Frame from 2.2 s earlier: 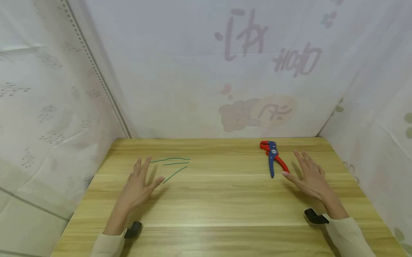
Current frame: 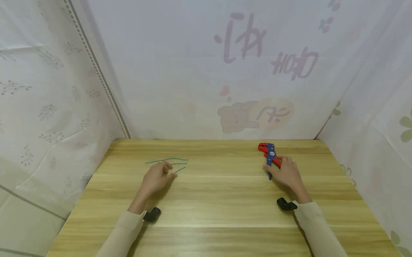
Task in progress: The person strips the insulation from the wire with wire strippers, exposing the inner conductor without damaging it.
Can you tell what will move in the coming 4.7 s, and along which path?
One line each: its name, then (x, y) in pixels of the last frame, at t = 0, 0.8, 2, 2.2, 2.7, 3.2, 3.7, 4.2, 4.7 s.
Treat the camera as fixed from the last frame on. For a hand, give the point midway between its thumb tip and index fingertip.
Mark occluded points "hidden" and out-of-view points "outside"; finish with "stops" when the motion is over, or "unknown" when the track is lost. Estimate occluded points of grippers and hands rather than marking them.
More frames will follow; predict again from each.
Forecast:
short green wire: (174, 173) (176, 173) (176, 173) (176, 173) (177, 171) (178, 167) (181, 166) (183, 164) (186, 163)
left hand: (169, 172) (168, 177) (170, 175) (171, 176) (171, 173) (172, 169) (175, 168) (177, 167) (181, 164)
right hand: (268, 161) (267, 166) (265, 171) (263, 169) (261, 167) (262, 165) (259, 166) (255, 165) (254, 165)

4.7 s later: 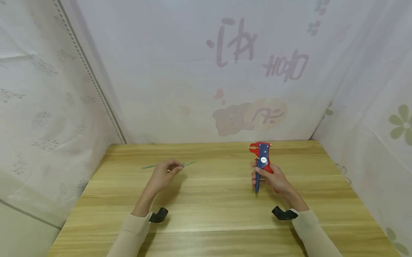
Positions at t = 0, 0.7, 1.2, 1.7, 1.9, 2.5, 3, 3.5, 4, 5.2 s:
red and blue wire stripper: (263, 163) (258, 164) (256, 165) (253, 165) (251, 165) (247, 166) (244, 166) (245, 167) (243, 168) (241, 171)
short green wire: (182, 166) (186, 163) (188, 163) (192, 161) (193, 160) (199, 157) (202, 158) (206, 160) (208, 160) (210, 160)
left hand: (177, 168) (181, 165) (184, 164) (188, 162) (190, 162) (195, 160) (197, 160) (202, 162) (203, 162) (205, 162)
right hand: (250, 167) (245, 168) (242, 170) (239, 171) (238, 172) (234, 172) (232, 174) (231, 174) (230, 176) (228, 180)

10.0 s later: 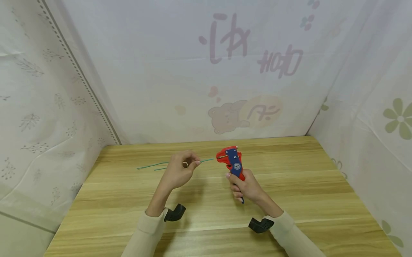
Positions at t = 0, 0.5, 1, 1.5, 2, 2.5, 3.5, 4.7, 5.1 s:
red and blue wire stripper: (237, 169) (237, 169) (237, 168) (236, 168) (237, 168) (238, 167) (251, 162) (258, 160) (261, 159)
short green wire: (201, 161) (200, 161) (200, 161) (200, 161) (200, 161) (200, 161) (192, 159) (176, 167) (172, 171)
left hand: (196, 164) (195, 163) (195, 162) (194, 163) (194, 163) (194, 163) (187, 160) (169, 169) (165, 173)
right hand: (225, 180) (225, 180) (224, 179) (224, 179) (225, 179) (227, 179) (236, 171) (243, 165) (246, 165)

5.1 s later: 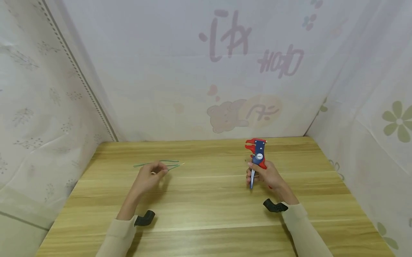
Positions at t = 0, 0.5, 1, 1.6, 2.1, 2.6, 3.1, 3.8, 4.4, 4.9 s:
short green wire: (169, 169) (165, 174) (165, 177) (166, 180) stops
left hand: (162, 172) (159, 177) (159, 180) (158, 183) (157, 176) (157, 167) (156, 167) (155, 169) (159, 165) (166, 168)

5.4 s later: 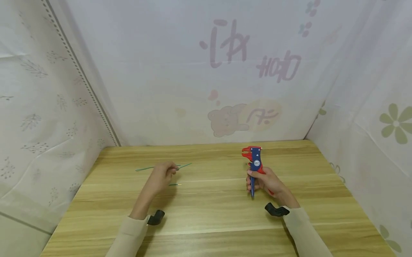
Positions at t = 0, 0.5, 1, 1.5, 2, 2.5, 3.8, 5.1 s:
red and blue wire stripper: (257, 166) (256, 166) (253, 167) (251, 167) (248, 168) (246, 169) (239, 172) (237, 175)
short green wire: (178, 168) (184, 169) (187, 168) (189, 167) (192, 166) (196, 164) (204, 166) (206, 167)
left hand: (171, 172) (178, 172) (182, 171) (185, 170) (188, 169) (192, 168) (199, 169) (200, 169)
right hand: (243, 173) (242, 173) (240, 174) (238, 175) (236, 177) (233, 178) (227, 183) (225, 188)

